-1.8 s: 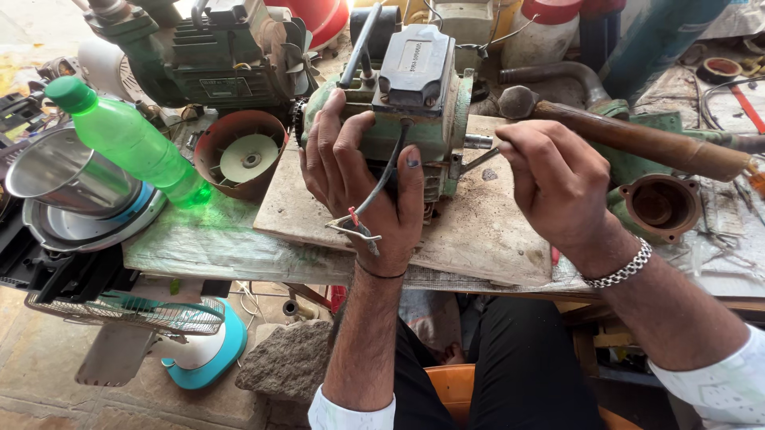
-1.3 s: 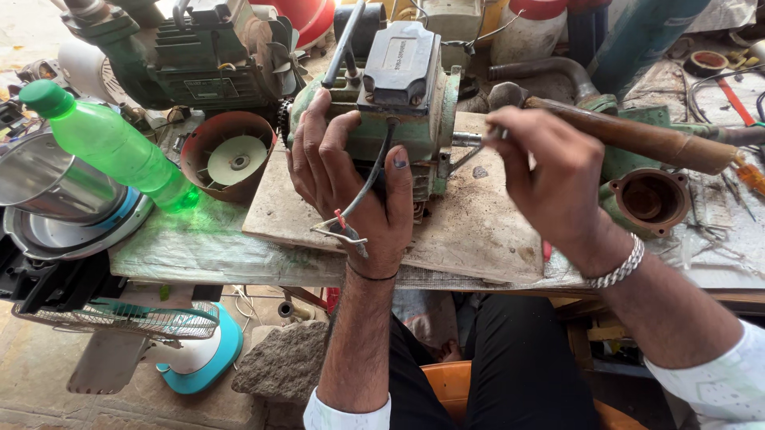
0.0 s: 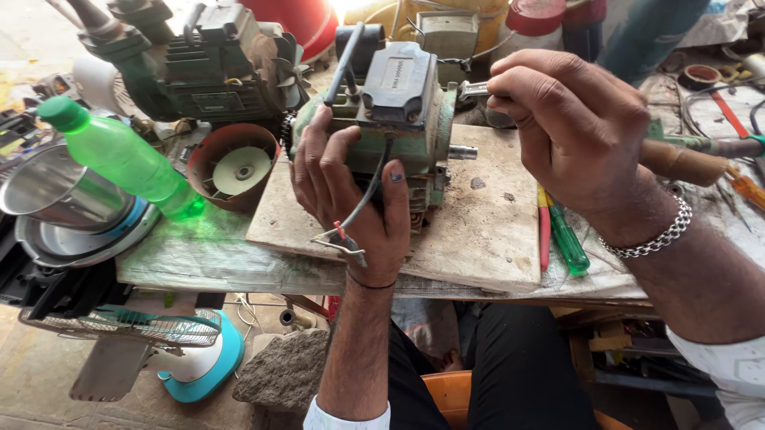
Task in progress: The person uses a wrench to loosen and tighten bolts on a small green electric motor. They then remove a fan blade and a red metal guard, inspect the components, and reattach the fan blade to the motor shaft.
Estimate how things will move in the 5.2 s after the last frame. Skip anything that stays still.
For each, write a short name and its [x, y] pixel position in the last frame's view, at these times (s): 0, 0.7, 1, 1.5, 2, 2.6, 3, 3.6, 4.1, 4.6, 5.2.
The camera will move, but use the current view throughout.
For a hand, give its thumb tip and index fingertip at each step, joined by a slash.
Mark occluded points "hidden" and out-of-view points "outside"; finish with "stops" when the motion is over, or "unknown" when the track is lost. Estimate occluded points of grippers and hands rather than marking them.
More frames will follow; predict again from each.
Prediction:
small steel wrench: [480, 90] [460, 95] [470, 72] [484, 26] [465, 91] [463, 83] [466, 64] [460, 51] [510, 150] [478, 164] [471, 155]
left hand: [392, 161]/[353, 130] [395, 162]/[352, 130] [395, 163]/[353, 131] [391, 159]/[350, 127] [393, 160]/[352, 130] [392, 167]/[348, 133] [410, 166]/[359, 133] [394, 158]/[355, 131] [403, 163]/[361, 133] [406, 162]/[362, 131] [410, 161]/[366, 130]
right hand: [497, 93]/[504, 87] [464, 113]/[464, 106] [481, 28]/[468, 33] outside [481, 103]/[485, 95] [476, 47]/[466, 49] [480, 23]/[467, 4] [451, 10]/[444, 2] [544, 141]/[525, 129] [508, 147]/[487, 141] [490, 133]/[471, 133]

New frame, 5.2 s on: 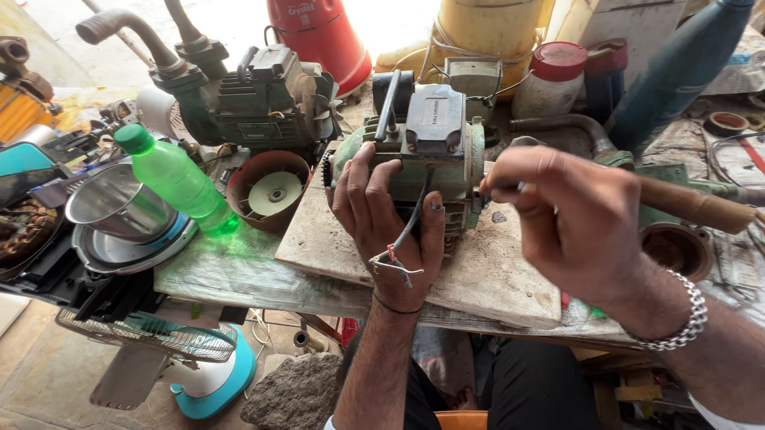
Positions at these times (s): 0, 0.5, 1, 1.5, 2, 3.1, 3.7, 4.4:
small steel wrench: [493, 190] [577, 180] [498, 225] [501, 224] [493, 224] [502, 204] [484, 246] [482, 230]
right hand: [512, 170]/[493, 169] [622, 175]/[609, 175] [514, 255]/[508, 241] [513, 249]/[505, 234] [493, 243]/[491, 227] [520, 219]/[514, 207] [499, 289]/[474, 271] [495, 268]/[483, 254]

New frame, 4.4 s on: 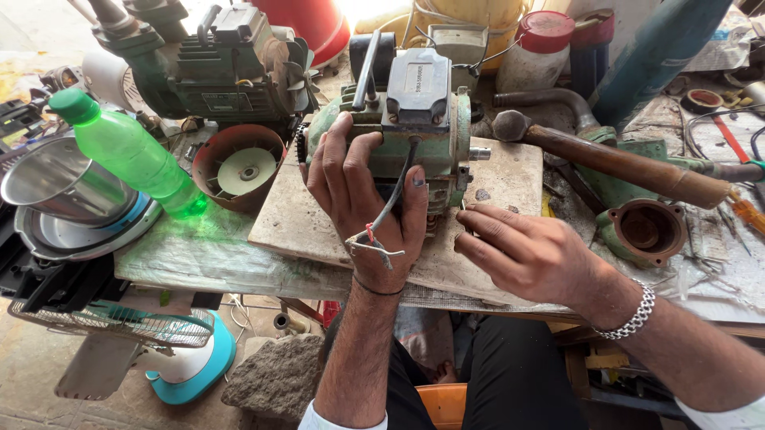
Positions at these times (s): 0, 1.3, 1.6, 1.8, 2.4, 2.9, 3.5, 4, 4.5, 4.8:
small steel wrench: [464, 209] [494, 211] [485, 213] [481, 214] [481, 212] [496, 103] [472, 104] [469, 99] [487, 102] [521, 159]
right hand: [476, 247]/[464, 233] [503, 262]/[504, 248] [487, 280]/[490, 262] [477, 279]/[480, 258] [479, 248]/[483, 238] [512, 109]/[511, 113] [478, 138]/[474, 131] [484, 112]/[474, 111] [510, 105]/[496, 113] [538, 155]/[542, 153]

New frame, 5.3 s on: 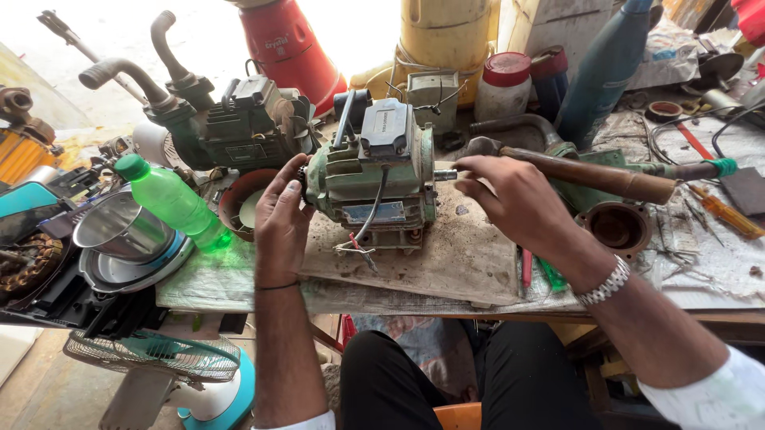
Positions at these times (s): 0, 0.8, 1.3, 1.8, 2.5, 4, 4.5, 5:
left hand: [294, 176]/[304, 149] [242, 170]/[298, 171] [243, 173]/[296, 166] [264, 196]/[288, 152] [244, 197]/[285, 170] [279, 195]/[293, 151] [285, 193]/[299, 149] [288, 195]/[298, 155]
right hand: [456, 185]/[458, 162] [457, 156]/[468, 195] [453, 154]/[473, 194] [452, 174]/[466, 177] [461, 149]/[473, 191] [464, 186]/[466, 169] [476, 171]/[480, 182] [465, 190]/[466, 173]

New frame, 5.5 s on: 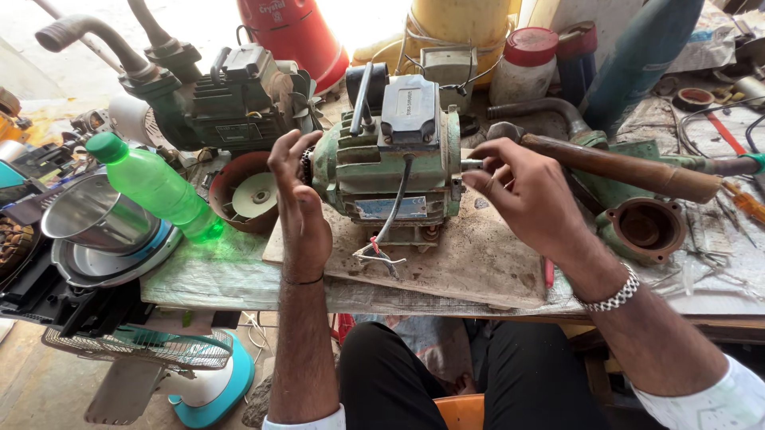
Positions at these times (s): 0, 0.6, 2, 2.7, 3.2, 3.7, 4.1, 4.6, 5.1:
small green electric motor: [390, 162] [386, 162] [380, 163] [382, 163] [378, 163] stops
left hand: [298, 193]/[295, 134] [271, 182]/[277, 134] [246, 170]/[293, 165] [285, 195]/[280, 143] [283, 187]/[269, 142] [250, 182]/[264, 148] [287, 197]/[275, 139] [285, 197]/[277, 140] [294, 171]/[298, 144]
right hand: [479, 182]/[486, 173] [470, 173]/[473, 162] [462, 157]/[469, 180] [470, 166]/[471, 168] [463, 170]/[470, 164] [461, 159]/[464, 180] [465, 163]/[467, 173] [457, 172]/[464, 161] [502, 167]/[502, 172]

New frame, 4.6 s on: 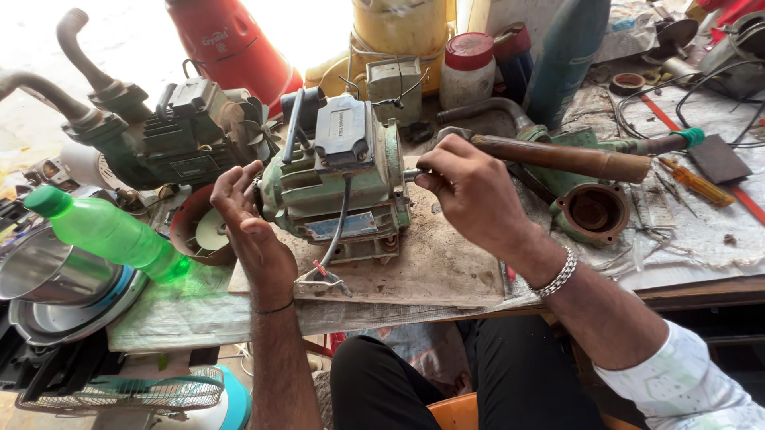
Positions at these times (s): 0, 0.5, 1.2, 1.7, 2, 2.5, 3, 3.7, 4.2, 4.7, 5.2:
small green electric motor: [335, 180] [334, 180] [333, 180] [332, 180] [328, 180] [328, 180] [323, 175] [321, 178] [324, 174] [333, 175] [340, 153]
small steel wrench: hidden [457, 190] [504, 191] [724, 197] [656, 203] stops
wooden-handled hammer: [545, 155] [545, 155] [545, 155] [545, 155] [545, 155] [539, 154] [551, 155] [746, 150] [738, 158] stops
pale wooden board: [375, 268] [375, 268] [375, 268] [375, 268] [375, 268] [375, 268] [375, 268] [375, 268] [375, 268] [397, 257] [398, 236]
left hand: [247, 226]/[236, 169] [254, 199]/[258, 171] [252, 195]/[253, 171] [249, 194]/[245, 173] [249, 188]/[224, 183] [412, 230]/[266, 191] [396, 201]/[282, 169] [390, 205]/[286, 179] [397, 206]/[288, 176] [397, 214]/[297, 177] [372, 204]/[290, 150]
right hand: [418, 179]/[423, 168] [462, 169]/[464, 173] [513, 205]/[508, 188] [758, 216]/[753, 208] [672, 204]/[690, 206] [535, 174]/[551, 130] [533, 177]/[555, 146] [743, 180]/outside [486, 165]/[484, 150] [420, 167]/[449, 163] [498, 181]/[498, 178]

